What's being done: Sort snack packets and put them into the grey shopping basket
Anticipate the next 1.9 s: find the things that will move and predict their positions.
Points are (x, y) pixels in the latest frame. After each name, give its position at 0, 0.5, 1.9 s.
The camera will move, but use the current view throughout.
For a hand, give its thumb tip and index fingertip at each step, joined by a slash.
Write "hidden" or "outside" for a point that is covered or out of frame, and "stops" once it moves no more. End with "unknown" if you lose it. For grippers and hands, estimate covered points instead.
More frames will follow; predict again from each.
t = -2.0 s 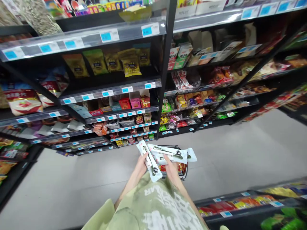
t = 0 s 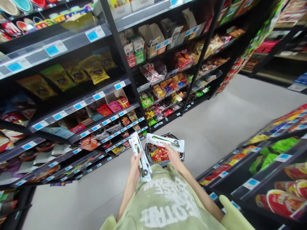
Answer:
bunch of pale blue snack packets: (151, 152) (146, 157) (155, 146)
left hand: (142, 152)/(141, 153) (146, 150)/(148, 150) (149, 146)/(149, 143)
right hand: (164, 144)/(165, 141) (155, 157)/(153, 150) (160, 150)/(160, 145)

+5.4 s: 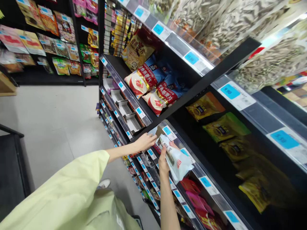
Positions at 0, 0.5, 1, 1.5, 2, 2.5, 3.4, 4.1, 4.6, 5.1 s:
bunch of pale blue snack packets: hidden (169, 163) (166, 152) (163, 143) (163, 143) (160, 136) hidden hidden hidden hidden
left hand: (152, 143)/(154, 141) (155, 141)/(153, 142) (151, 142)/(155, 140) (154, 142)/(152, 143) (158, 144)/(155, 142) (156, 143)/(155, 141) (114, 197)/(115, 195) unknown

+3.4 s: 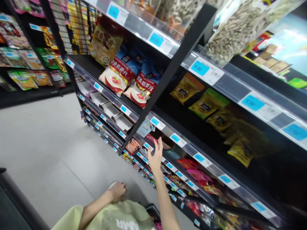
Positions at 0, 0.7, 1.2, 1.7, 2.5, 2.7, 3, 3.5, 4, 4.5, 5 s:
bunch of red snack packets: hidden outside outside outside outside outside outside outside outside (145, 228) (142, 218)
grey shopping basket: (153, 217) (153, 217) (153, 217) (153, 217) (153, 217) (153, 217) outside outside outside stops

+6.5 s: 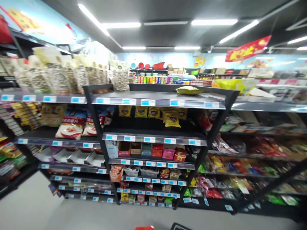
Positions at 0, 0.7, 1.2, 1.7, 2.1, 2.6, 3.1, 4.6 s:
bunch of red snack packets: (144, 228) outside outside outside outside outside outside outside
right hand: (153, 217)/(152, 209) outside outside outside outside outside outside outside

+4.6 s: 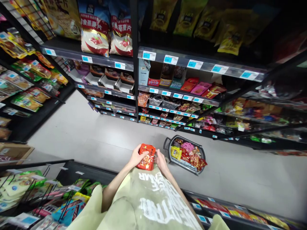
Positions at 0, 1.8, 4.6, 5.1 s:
bunch of red snack packets: (146, 157) (152, 154) (192, 136) (219, 146)
left hand: (149, 152)/(147, 148) (144, 154)/(144, 147) (197, 140)/(193, 137) (219, 153)/(215, 143)
right hand: (156, 150)/(151, 150) (172, 148)/(170, 149) (201, 141)/(194, 134) unknown

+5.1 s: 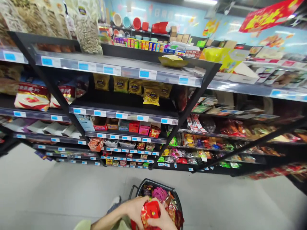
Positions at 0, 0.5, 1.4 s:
bunch of red snack packets: (151, 214) (144, 190) (142, 182)
left hand: outside/(150, 207) (145, 185)/(147, 171) (135, 130)/(136, 127)

